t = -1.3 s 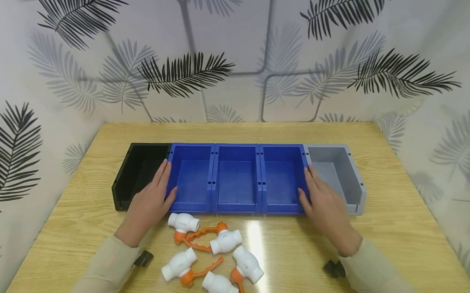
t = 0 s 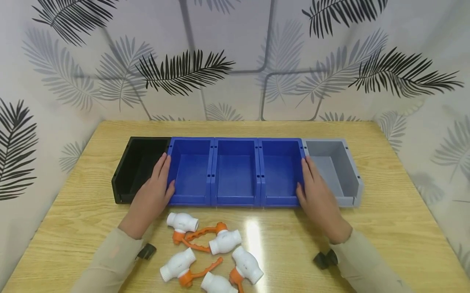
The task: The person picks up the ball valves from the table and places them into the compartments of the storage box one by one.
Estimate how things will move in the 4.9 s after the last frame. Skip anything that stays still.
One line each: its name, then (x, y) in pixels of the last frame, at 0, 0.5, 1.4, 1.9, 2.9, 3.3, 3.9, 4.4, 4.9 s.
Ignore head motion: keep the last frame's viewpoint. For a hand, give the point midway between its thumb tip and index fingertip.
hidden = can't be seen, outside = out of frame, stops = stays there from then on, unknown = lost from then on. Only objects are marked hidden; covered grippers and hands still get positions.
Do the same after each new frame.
black, blue and gray five-compartment storage box: (236, 173) (236, 168) (237, 159) (237, 156) (236, 152) stops
left hand: (179, 168) (179, 164) (181, 156) (182, 153) (182, 149) (183, 149) (158, 132) (136, 123) (134, 129)
right hand: (296, 170) (296, 166) (294, 158) (294, 154) (293, 150) (293, 150) (287, 159) (272, 209) (267, 272)

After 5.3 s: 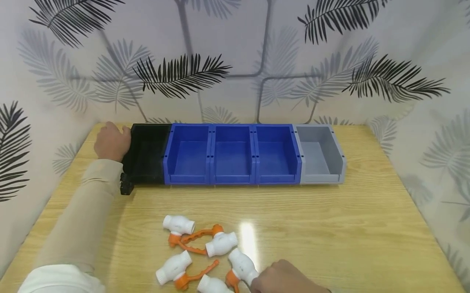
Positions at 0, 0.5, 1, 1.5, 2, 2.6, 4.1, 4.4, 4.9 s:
white ball valve with orange handle: (241, 269) (241, 269) (241, 269) (244, 267) (243, 266) (243, 265) (242, 250) (250, 241) (276, 213)
right hand: (258, 290) (257, 290) (261, 288) (261, 280) (257, 278) (260, 272) (260, 256) (267, 250) (286, 227)

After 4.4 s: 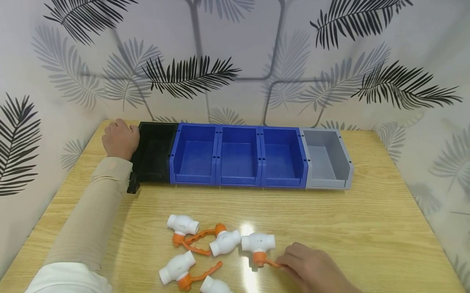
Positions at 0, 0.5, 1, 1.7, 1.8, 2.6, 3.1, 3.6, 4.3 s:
white ball valve with orange handle: (259, 247) (286, 220) (317, 198) (336, 185) (336, 185) (330, 174) (325, 170) (324, 166) (320, 159)
right hand: (276, 257) (297, 235) (321, 215) (333, 202) (333, 200) (324, 188) (319, 183) (319, 179) (316, 170)

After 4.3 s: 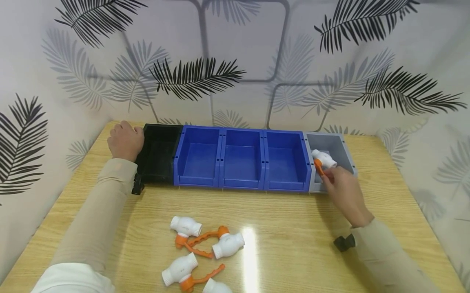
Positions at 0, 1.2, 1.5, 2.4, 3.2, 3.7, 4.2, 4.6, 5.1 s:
right hand: (318, 173) (313, 168) (312, 168) (312, 168) (311, 168) (312, 168) (311, 168) (317, 171) (268, 220)

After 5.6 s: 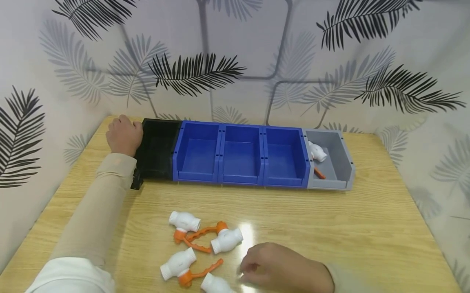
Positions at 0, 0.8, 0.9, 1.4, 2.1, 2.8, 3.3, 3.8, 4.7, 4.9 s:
right hand: (244, 265) outside outside outside outside outside outside (229, 291) (233, 291) (234, 291)

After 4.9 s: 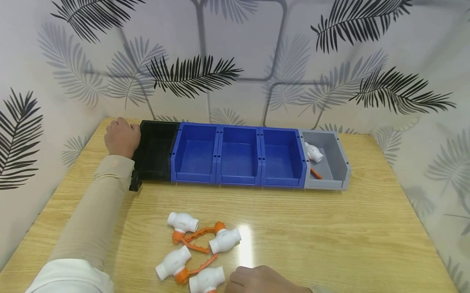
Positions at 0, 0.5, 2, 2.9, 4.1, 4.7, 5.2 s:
white ball valve with orange handle: (209, 284) (212, 278) (269, 195) (285, 175) (276, 155) stops
right hand: (231, 290) (236, 285) (277, 210) (286, 191) (276, 169) (275, 165) (274, 165)

